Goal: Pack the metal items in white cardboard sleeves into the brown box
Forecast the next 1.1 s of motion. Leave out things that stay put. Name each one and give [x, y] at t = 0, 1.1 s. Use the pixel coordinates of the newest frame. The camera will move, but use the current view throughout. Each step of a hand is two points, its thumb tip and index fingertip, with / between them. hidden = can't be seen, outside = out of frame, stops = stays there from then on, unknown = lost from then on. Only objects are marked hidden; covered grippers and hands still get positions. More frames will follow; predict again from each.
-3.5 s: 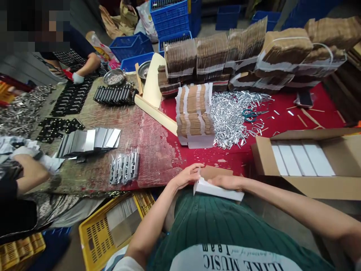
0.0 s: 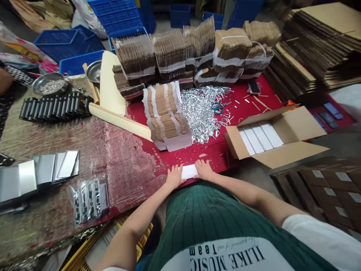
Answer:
white cardboard sleeve box: [189, 172] [291, 125]
left hand: [184, 176]/[183, 164] [161, 142]/[152, 143]
right hand: [194, 176]/[196, 163] [283, 123]/[288, 124]

